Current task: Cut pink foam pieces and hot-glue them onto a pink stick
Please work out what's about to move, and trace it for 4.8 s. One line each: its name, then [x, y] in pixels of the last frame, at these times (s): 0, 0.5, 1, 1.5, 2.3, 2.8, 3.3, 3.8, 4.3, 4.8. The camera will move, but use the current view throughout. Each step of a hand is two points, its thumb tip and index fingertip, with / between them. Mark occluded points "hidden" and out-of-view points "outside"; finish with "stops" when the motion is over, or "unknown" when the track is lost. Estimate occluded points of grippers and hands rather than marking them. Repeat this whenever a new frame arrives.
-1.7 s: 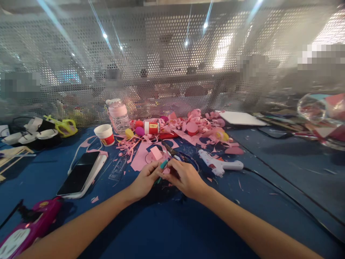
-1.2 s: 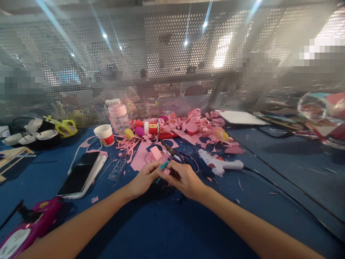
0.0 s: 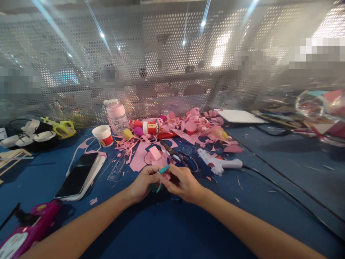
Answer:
small pink foam piece: [167, 176] [167, 173] [164, 167] [164, 166] [165, 173] [165, 174] [166, 174] [163, 167] [161, 165] [161, 165]
left hand: [164, 175]/[165, 179] [165, 171]/[164, 175] [162, 166]/[164, 169] [161, 165]/[163, 170] [164, 175]/[161, 178] [163, 168]/[169, 172] [164, 169]/[167, 177] [160, 165]/[165, 171] [159, 164]/[160, 174] [158, 163]/[158, 173]
right hand: [162, 179]/[168, 181] [164, 174]/[166, 175] [164, 170]/[166, 171] [165, 167]/[166, 172] [159, 178]/[161, 175] [159, 178]/[163, 176] [163, 176]/[165, 177] [161, 172]/[164, 172] [162, 170]/[164, 174] [162, 169]/[163, 173]

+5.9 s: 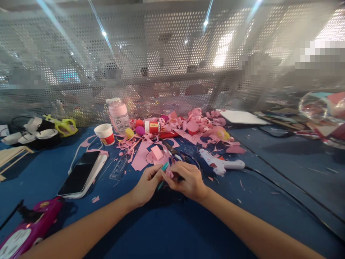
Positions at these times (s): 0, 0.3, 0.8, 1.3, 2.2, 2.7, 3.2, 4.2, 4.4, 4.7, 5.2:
small pink foam piece: [169, 173] [169, 175] [168, 175] [170, 177] [168, 172] [165, 169] [165, 177] [157, 162] [157, 164] [160, 166] [163, 170]
large scissors with dark blue handles: [180, 155] [180, 155] [180, 155] [180, 155] [180, 155] [180, 155] [180, 155] [181, 157] [186, 157] [192, 157] [193, 164]
left hand: [167, 169]/[171, 177] [168, 170]/[169, 179] [167, 170]/[167, 178] [169, 172]/[167, 182] [165, 169]/[166, 178] [162, 166]/[164, 174] [170, 178]/[176, 169] [159, 158]/[161, 161] [161, 159]/[160, 157] [163, 162]/[162, 164] [165, 166]/[164, 172]
right hand: [168, 173]/[169, 175] [165, 175]/[169, 177] [164, 174]/[166, 174] [168, 175]/[172, 179] [171, 171]/[170, 176] [168, 166]/[170, 178] unknown

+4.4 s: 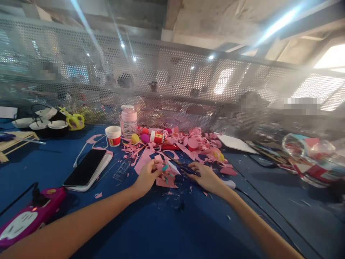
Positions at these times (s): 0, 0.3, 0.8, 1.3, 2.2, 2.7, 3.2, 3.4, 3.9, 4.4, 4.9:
small pink foam piece: [162, 171] [164, 174] [166, 178] [168, 180] [168, 179] [169, 181] [168, 180] [167, 181] stops
large scissors with dark blue handles: [186, 170] [191, 171] [192, 176] [193, 183] [193, 178] [194, 178] [190, 181] stops
left hand: [167, 167]/[164, 165] [168, 170]/[166, 172] [170, 174]/[167, 179] [171, 177]/[169, 183] [171, 176]/[167, 182] [172, 177]/[167, 184] [170, 177]/[170, 178] [169, 180]/[170, 179] [168, 182]/[170, 181] stops

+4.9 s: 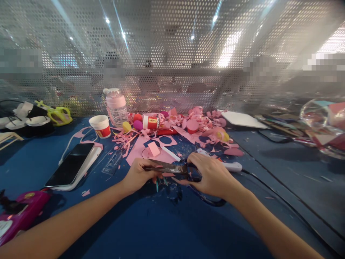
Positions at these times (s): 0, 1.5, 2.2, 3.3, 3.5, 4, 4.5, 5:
small pink foam piece: [161, 173] [161, 173] [159, 168] [157, 166] [159, 170] [157, 170] [159, 168] [160, 170]
large scissors with dark blue handles: [185, 171] [185, 171] [186, 163] [189, 165] stops
left hand: [161, 173]/[164, 173] [161, 172]/[165, 172] [162, 161]/[161, 168] [155, 163]/[156, 169] [157, 172]/[158, 174] [155, 170]/[159, 177] [156, 169]/[161, 175] [156, 173]/[160, 179]
right hand: [182, 179]/[189, 168] [181, 178]/[190, 169] [182, 164]/[192, 167] [158, 159]/[162, 172] [156, 162]/[162, 174] [160, 164]/[159, 178] [161, 165]/[163, 176] [164, 165]/[162, 177]

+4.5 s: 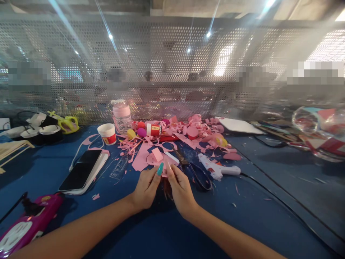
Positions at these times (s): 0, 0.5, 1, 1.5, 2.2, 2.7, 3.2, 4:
left hand: [162, 172]/[166, 178] [162, 175]/[166, 182] [162, 176]/[165, 183] [162, 178]/[165, 185] [163, 179]/[165, 186] [161, 176]/[162, 185] [164, 171]/[166, 177] [164, 172]/[164, 181]

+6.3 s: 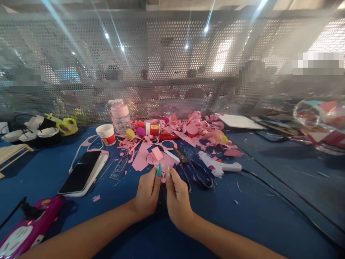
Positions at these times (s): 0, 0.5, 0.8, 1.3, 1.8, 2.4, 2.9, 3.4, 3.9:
small pink foam piece: [163, 176] [164, 172] [171, 165] [163, 169] [165, 171] [164, 169] [161, 165] stops
left hand: [159, 173]/[163, 180] [164, 172]/[171, 166] [164, 168]/[168, 159] [165, 170]/[166, 167] [168, 174]/[169, 166] [167, 172]/[171, 165] [163, 167]/[164, 161] [164, 168]/[164, 162] [166, 171]/[166, 159]
right hand: [166, 174]/[166, 185] [170, 169]/[168, 176] [178, 159]/[169, 165] [164, 165]/[162, 172] [167, 163]/[163, 171] [161, 170]/[161, 170] [176, 160]/[162, 167] [177, 159]/[163, 168] [170, 159]/[161, 166]

